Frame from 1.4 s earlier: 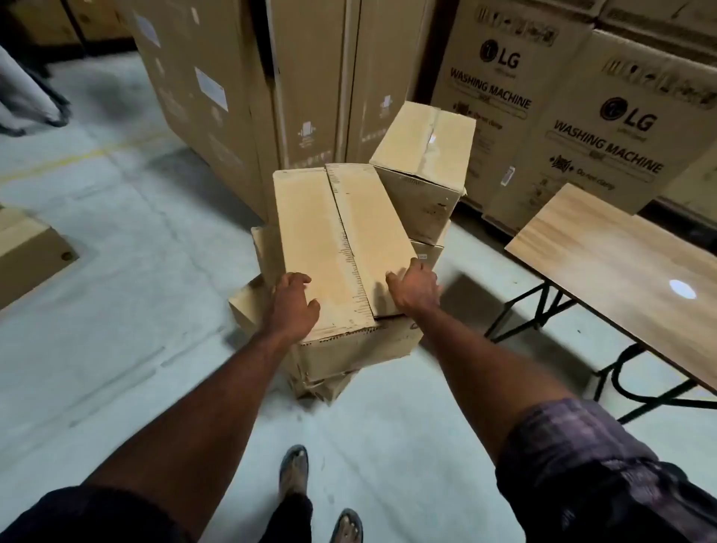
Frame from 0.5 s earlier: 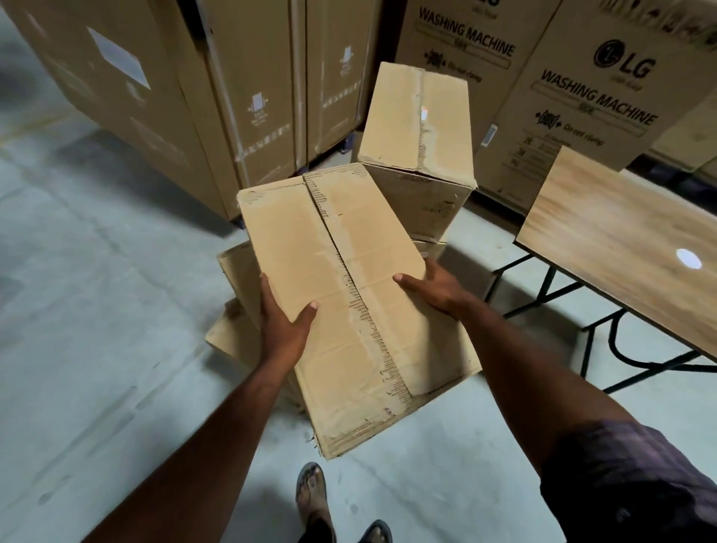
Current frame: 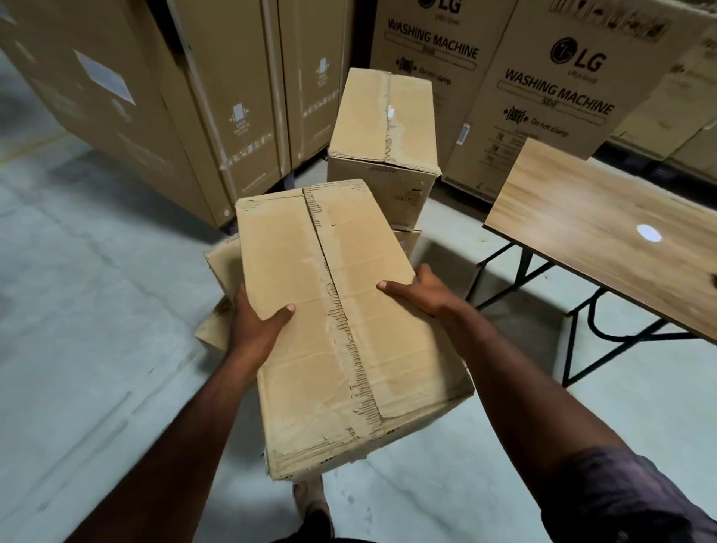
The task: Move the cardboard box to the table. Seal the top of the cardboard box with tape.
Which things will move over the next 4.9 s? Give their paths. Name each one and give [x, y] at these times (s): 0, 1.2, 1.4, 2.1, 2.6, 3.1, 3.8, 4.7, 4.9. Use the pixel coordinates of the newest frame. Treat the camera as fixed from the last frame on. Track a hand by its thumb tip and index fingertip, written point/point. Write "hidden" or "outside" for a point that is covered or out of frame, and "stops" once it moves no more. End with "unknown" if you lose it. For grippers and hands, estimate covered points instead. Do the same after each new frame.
long brown cardboard box: [342, 313] [612, 378] [632, 344] [665, 243] [671, 209] [680, 198] [663, 181] stops
left hand: [290, 305]/[255, 280] [608, 351]/[564, 300] [626, 308]/[592, 269] [670, 202]/[652, 182] [685, 175]/[670, 159] outside [661, 220]/[685, 187] [621, 193]/[651, 167] [615, 186]/[643, 162]
right hand: [381, 284]/[408, 274] outside outside outside outside outside [699, 189]/[703, 182] outside outside

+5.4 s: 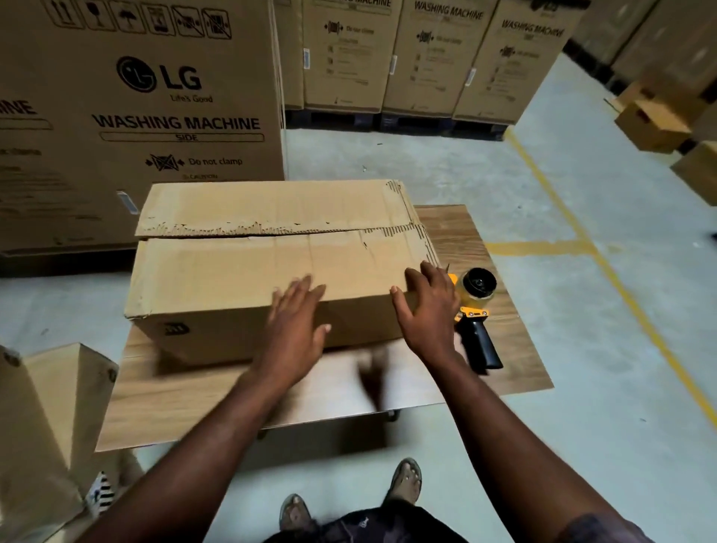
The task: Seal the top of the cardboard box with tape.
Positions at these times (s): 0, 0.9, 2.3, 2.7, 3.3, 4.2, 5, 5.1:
orange and black tape dispenser: [474, 307] [462, 305] [468, 193] [367, 164] [189, 195] [205, 215] [285, 216] [283, 216]
left hand: [327, 326]/[323, 286] [475, 341]/[475, 336] [432, 209]/[446, 206] [317, 198]/[330, 200] [130, 233]/[132, 235] [160, 256]/[171, 268] [147, 232]/[145, 223] [162, 237]/[157, 218]
right hand: [398, 288]/[407, 277] [473, 303]/[465, 329] [488, 218]/[482, 232] [384, 198]/[391, 199] [202, 216]/[228, 207] [219, 231]/[241, 223] [302, 235]/[313, 223] [304, 235]/[313, 223]

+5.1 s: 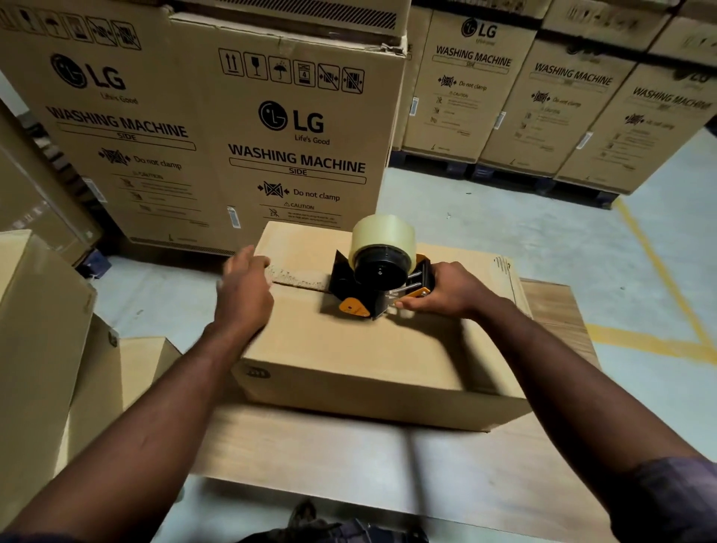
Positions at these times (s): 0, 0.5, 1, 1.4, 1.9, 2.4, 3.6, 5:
orange and black tape dispenser: [379, 274] [393, 276] [437, 280] [482, 288] [517, 293] [562, 296] [572, 317] [592, 386]
left hand: [265, 277]/[266, 257] [329, 307]/[312, 273] [413, 326]/[400, 312] [414, 324]/[401, 294] [493, 340]/[463, 333] [553, 349]/[497, 314] [559, 356]/[518, 305] [542, 342]/[519, 307]
right hand: [401, 305]/[411, 291] [415, 306]/[426, 292] [462, 308]/[475, 297] [508, 316]/[516, 309] [531, 329]/[530, 313] [571, 330]/[573, 323] [589, 348]/[591, 337] [570, 329]/[563, 311]

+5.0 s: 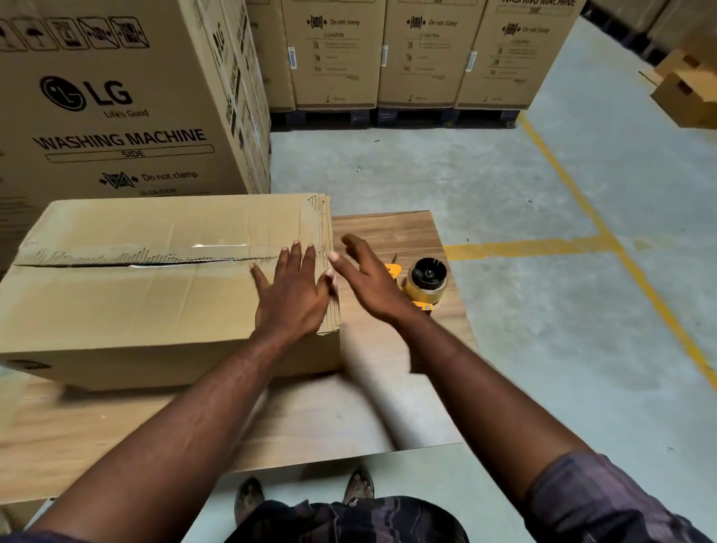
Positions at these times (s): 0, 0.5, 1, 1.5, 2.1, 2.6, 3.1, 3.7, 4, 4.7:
long brown cardboard box: [174, 287] [174, 287] [191, 289] [194, 293] [193, 293] [185, 295] [187, 296] [187, 296] [190, 296] [155, 255]
left hand: [327, 272]/[309, 243] [315, 272]/[307, 245] [342, 277]/[337, 248] [253, 287]/[259, 255] [177, 286]/[190, 260] [130, 296]/[140, 260] [72, 298]/[36, 265] [4, 259]/[65, 267] [44, 235]/[42, 218] [35, 268]/[35, 243]
right hand: [332, 253]/[344, 236] [319, 263]/[329, 279] [350, 256]/[344, 271] [283, 265]/[305, 244] [233, 271]/[262, 248] [178, 283]/[203, 256] [67, 304]/[118, 267] [39, 324]/[89, 312] outside/[45, 279] [38, 365]/[32, 293]

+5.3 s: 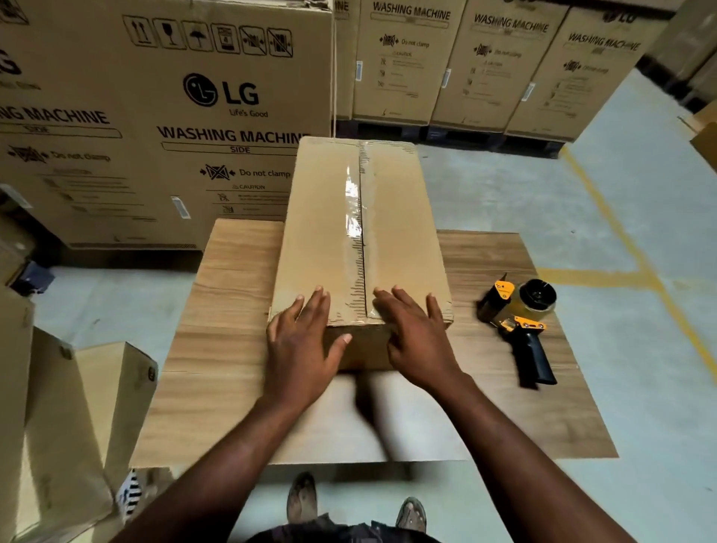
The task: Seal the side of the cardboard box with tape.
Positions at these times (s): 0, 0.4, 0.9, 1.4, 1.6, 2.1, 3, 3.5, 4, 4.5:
long brown cardboard box: [360, 241] [411, 261] stops
orange and black tape dispenser: [521, 319] [521, 319] [521, 319] [529, 317] [525, 315] [542, 363] [604, 358] [587, 314] [489, 315] [425, 310]
left hand: [347, 336]/[327, 298] [418, 357]/[397, 318] [536, 393]/[549, 362] [537, 382]/[542, 363] [534, 373]/[541, 350] [508, 388]/[510, 384] [557, 349]/[570, 356] [530, 326]/[550, 335] [427, 323]/[444, 330] [331, 341]/[337, 355]
right hand: [396, 339]/[377, 292] [445, 353]/[444, 321] [547, 359]/[543, 335] [537, 356]/[529, 347] [535, 352]/[531, 343] [536, 381]/[554, 398] [599, 385]/[594, 385] [595, 368]/[608, 357] [520, 369]/[541, 346] [464, 354]/[470, 327]

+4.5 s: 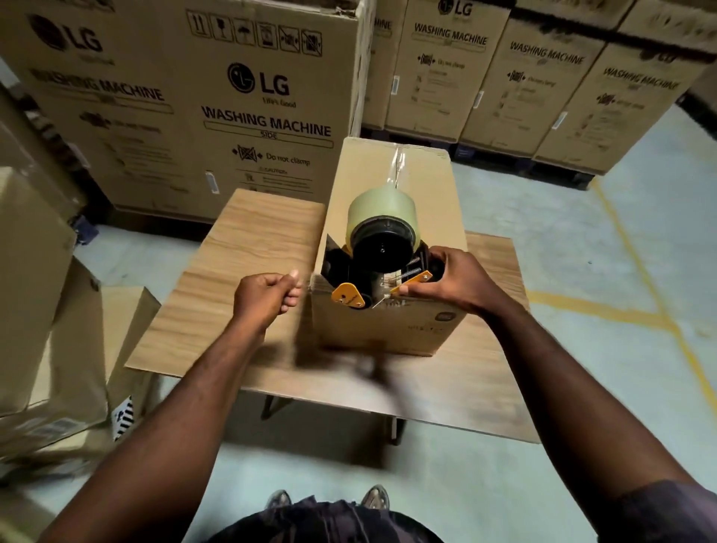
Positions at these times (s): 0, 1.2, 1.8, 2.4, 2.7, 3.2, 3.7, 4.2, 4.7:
orange and black tape dispenser: [379, 257] [374, 266] [384, 275] [442, 277] [504, 286] [513, 293] [542, 314] [493, 350] [520, 339]
left hand: [297, 272]/[301, 286] [291, 277]/[292, 279] [320, 275]/[320, 268] [385, 328]/[377, 287] [388, 326]/[388, 284] [450, 330]/[444, 289] [450, 330]/[452, 291] stops
right hand: [398, 287]/[413, 274] [396, 294]/[407, 282] [409, 302]/[422, 291] [456, 313]/[464, 299] [508, 321]/[516, 309] [515, 329]/[517, 310] [541, 347]/[550, 336] [511, 376]/[518, 365] [508, 341]/[508, 367]

